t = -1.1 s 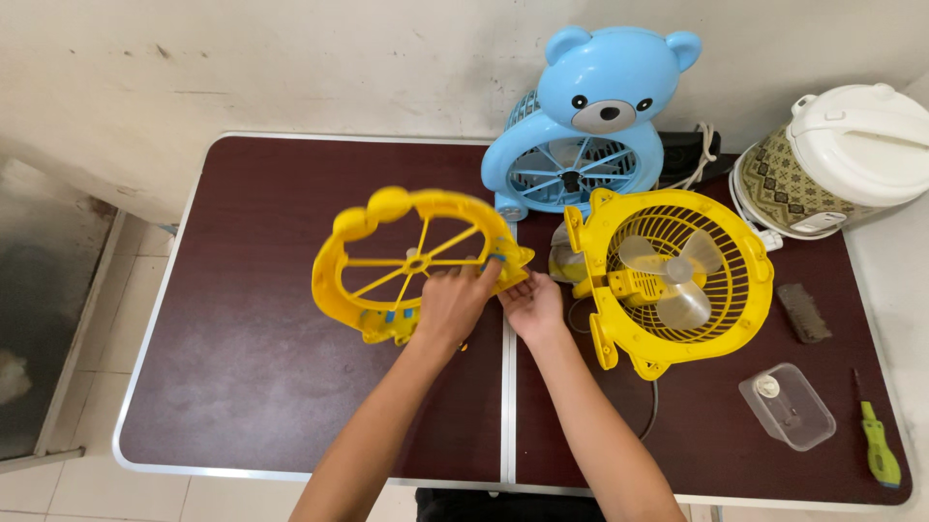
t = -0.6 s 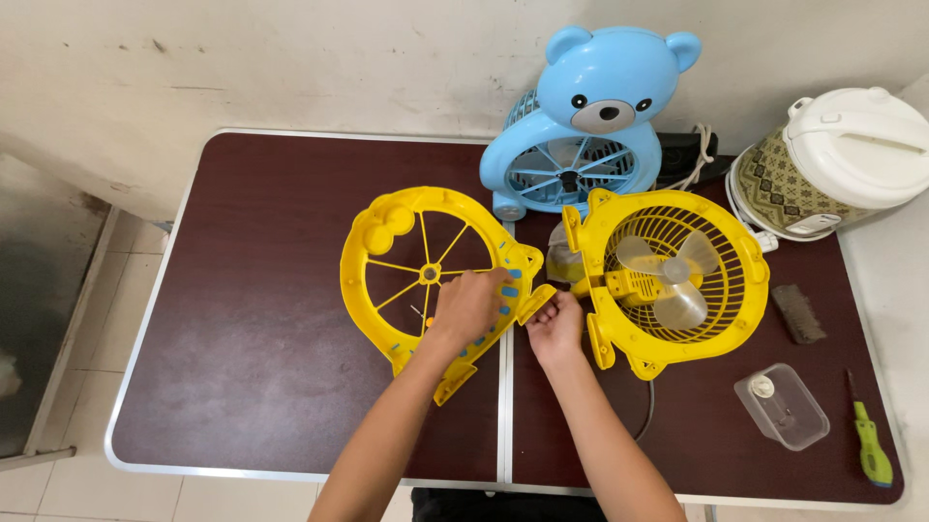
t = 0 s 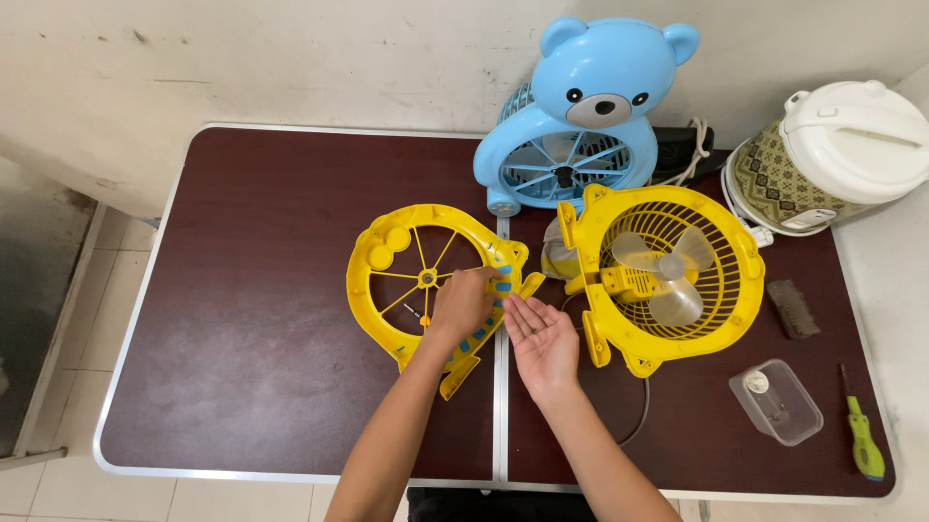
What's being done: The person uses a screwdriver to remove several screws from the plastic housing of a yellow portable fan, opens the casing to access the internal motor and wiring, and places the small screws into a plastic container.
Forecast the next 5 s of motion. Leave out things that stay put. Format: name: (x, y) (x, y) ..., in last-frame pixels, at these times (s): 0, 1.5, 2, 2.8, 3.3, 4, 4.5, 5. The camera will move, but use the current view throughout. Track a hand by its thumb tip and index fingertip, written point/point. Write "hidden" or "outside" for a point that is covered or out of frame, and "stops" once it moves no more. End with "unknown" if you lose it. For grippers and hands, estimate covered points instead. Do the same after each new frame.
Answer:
left hand: (495, 298)/(500, 275) (694, 348)/(697, 346) (774, 386)/(778, 377) (770, 399)/(782, 386) (760, 371)/(767, 353) (463, 333)/(478, 309) (392, 357)/(411, 322) (411, 349)/(427, 320)
right hand: (552, 307)/(532, 303) (707, 355)/(722, 347) (803, 402)/(808, 394) (783, 395)/(789, 385) (771, 353)/(777, 348) (489, 368)/(490, 338) (416, 410)/(428, 330) (450, 359)/(466, 328)

